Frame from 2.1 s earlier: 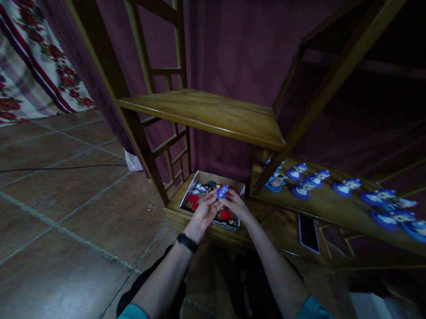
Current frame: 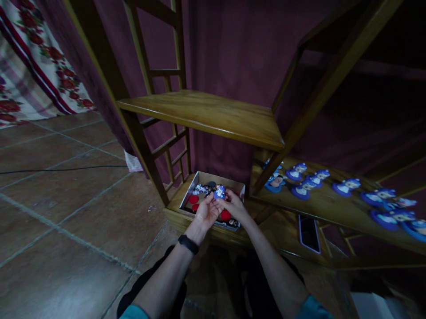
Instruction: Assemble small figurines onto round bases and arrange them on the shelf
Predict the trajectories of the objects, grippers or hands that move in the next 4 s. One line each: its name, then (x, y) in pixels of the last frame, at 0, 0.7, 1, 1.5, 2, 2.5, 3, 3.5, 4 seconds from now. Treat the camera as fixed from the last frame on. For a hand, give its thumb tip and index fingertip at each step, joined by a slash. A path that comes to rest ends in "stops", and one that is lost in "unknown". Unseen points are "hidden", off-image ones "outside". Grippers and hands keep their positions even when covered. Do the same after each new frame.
purple and white figurine on purple base: (220, 192) (219, 193) (220, 191) (223, 192) (223, 192) (222, 193) (225, 203) (238, 251) (251, 289)
left hand: (215, 195)/(220, 194) (214, 194)/(220, 194) (215, 195)/(219, 193) (218, 197)/(219, 189) (219, 197)/(219, 187) (218, 197)/(217, 186) (220, 212)/(216, 195) (229, 269)/(225, 238) (236, 299)/(247, 272)
right hand: (219, 201)/(219, 192) (218, 201)/(219, 192) (219, 201)/(220, 192) (220, 199)/(221, 190) (221, 200)/(222, 191) (220, 201)/(221, 190) (218, 213)/(220, 201) (232, 275)/(232, 249) outside/(253, 279)

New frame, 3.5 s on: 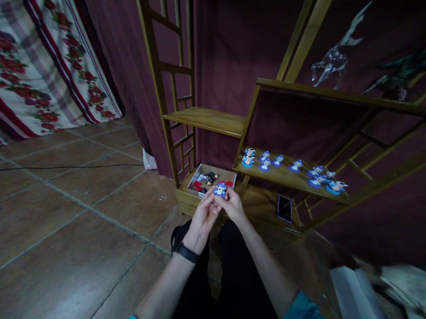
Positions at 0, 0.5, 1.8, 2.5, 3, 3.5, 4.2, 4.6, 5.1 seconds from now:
purple and white figurine on purple base: (220, 190) (224, 199) (238, 203) (228, 207) (220, 210) (215, 213) (222, 223) (224, 222) (228, 220)
left hand: (215, 196)/(214, 185) (216, 203)/(223, 196) (236, 211)/(233, 196) (223, 212)/(221, 201) (213, 214)/(215, 204) (209, 214)/(217, 210) (216, 216)/(227, 220) (217, 217)/(229, 218) (220, 220)/(226, 215)
right hand: (216, 198)/(217, 190) (223, 211)/(225, 196) (241, 215)/(244, 197) (229, 219)/(230, 205) (217, 222)/(224, 210) (223, 225)/(228, 209) (227, 236)/(226, 218) (230, 232)/(228, 217) (230, 234)/(231, 216)

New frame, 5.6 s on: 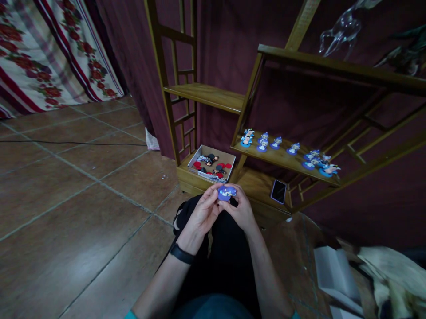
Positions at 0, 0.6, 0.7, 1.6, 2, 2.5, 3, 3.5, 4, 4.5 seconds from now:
purple and white figurine on purple base: (226, 193) (226, 194) (224, 194) (235, 190) (238, 191) (238, 195) (234, 197) (234, 200) (230, 200) (231, 201)
left hand: (218, 192)/(221, 185) (218, 196)/(221, 187) (219, 195)/(221, 186) (228, 194)/(229, 184) (232, 195)/(233, 186) (233, 194)/(239, 194) (229, 194)/(237, 194) (228, 195)/(238, 198) (225, 194)/(235, 198) (226, 195)/(235, 200)
right hand: (222, 203)/(225, 186) (222, 204)/(223, 188) (222, 202)/(224, 186) (231, 199)/(234, 186) (235, 200)/(237, 189) (235, 204)/(238, 192) (234, 206)/(234, 194) (234, 206)/(234, 196) (235, 208)/(233, 197) (234, 209)/(235, 200)

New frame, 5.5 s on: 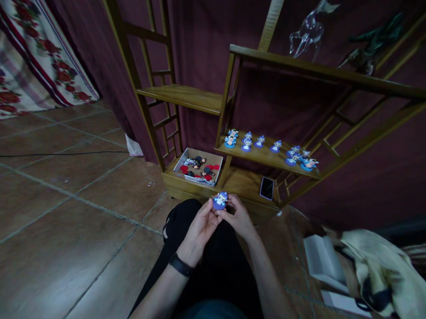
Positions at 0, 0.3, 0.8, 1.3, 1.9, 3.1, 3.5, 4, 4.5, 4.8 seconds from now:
purple and white figurine on purple base: (220, 201) (220, 202) (227, 201) (236, 196) (248, 188) (277, 152) stops
left hand: (213, 200)/(217, 197) (216, 201)/(219, 196) (223, 203)/(223, 196) (230, 204)/(228, 193) (234, 195)/(235, 189) (222, 206)/(222, 199) (221, 207)/(221, 199) (219, 209)/(219, 203) (218, 211)/(217, 205) (218, 212)/(217, 205)
right hand: (220, 212)/(221, 197) (220, 212)/(222, 198) (224, 212)/(225, 199) (235, 208)/(235, 191) (251, 189)/(248, 183) (281, 153)/(278, 147) stops

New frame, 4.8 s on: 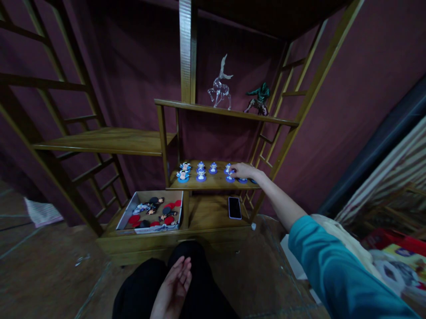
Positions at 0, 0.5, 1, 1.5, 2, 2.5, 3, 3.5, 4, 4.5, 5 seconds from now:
small white and purple figurine: (142, 206) (142, 206) (142, 206) (142, 206) (142, 206) (142, 206) (142, 206) (144, 206) (123, 205) stops
left hand: (185, 268)/(183, 258) (183, 267)/(182, 258) (173, 258)/(172, 250) (138, 236)/(135, 230) (117, 212)/(114, 209) (111, 212)/(108, 208) (112, 212)/(109, 209) (146, 208)/(146, 206) (128, 207)/(125, 205) stops
right hand: (232, 177)/(230, 174) (237, 168)/(235, 167) (222, 197)/(219, 196) (169, 229)/(166, 230) (150, 210)/(146, 211) (138, 210)/(141, 209) (141, 208)/(144, 206) (145, 208)/(148, 205) (165, 215)/(160, 219) (168, 217)/(166, 219) (172, 225)/(169, 224)

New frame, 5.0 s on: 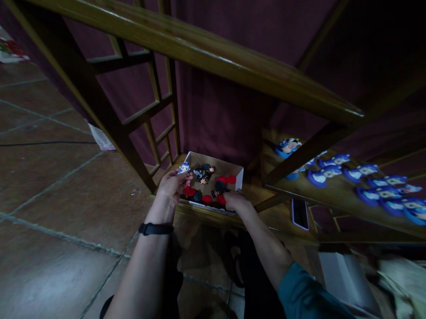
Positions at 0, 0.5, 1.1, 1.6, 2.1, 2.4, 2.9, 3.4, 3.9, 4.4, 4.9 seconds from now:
small white and purple figurine: (184, 167) (182, 168) (174, 167) (176, 168) (175, 170) (185, 173) (195, 174) (201, 175) (202, 173) stops
red round base: (190, 191) (190, 191) (190, 191) (190, 191) (191, 187) (192, 185) (195, 184) (192, 178) (194, 176) stops
left hand: (189, 174)/(187, 170) (188, 173)/(186, 169) (181, 174)/(178, 170) (182, 175)/(180, 171) (181, 175)/(179, 173) (191, 179)/(187, 176) (201, 181)/(198, 176) (202, 182)/(198, 173) (201, 182)/(195, 172) (202, 182)/(196, 173) (200, 178)/(196, 173)
right hand: (228, 207)/(223, 203) (227, 186)/(223, 186) (202, 200)/(189, 198) (194, 189)/(193, 190) unknown

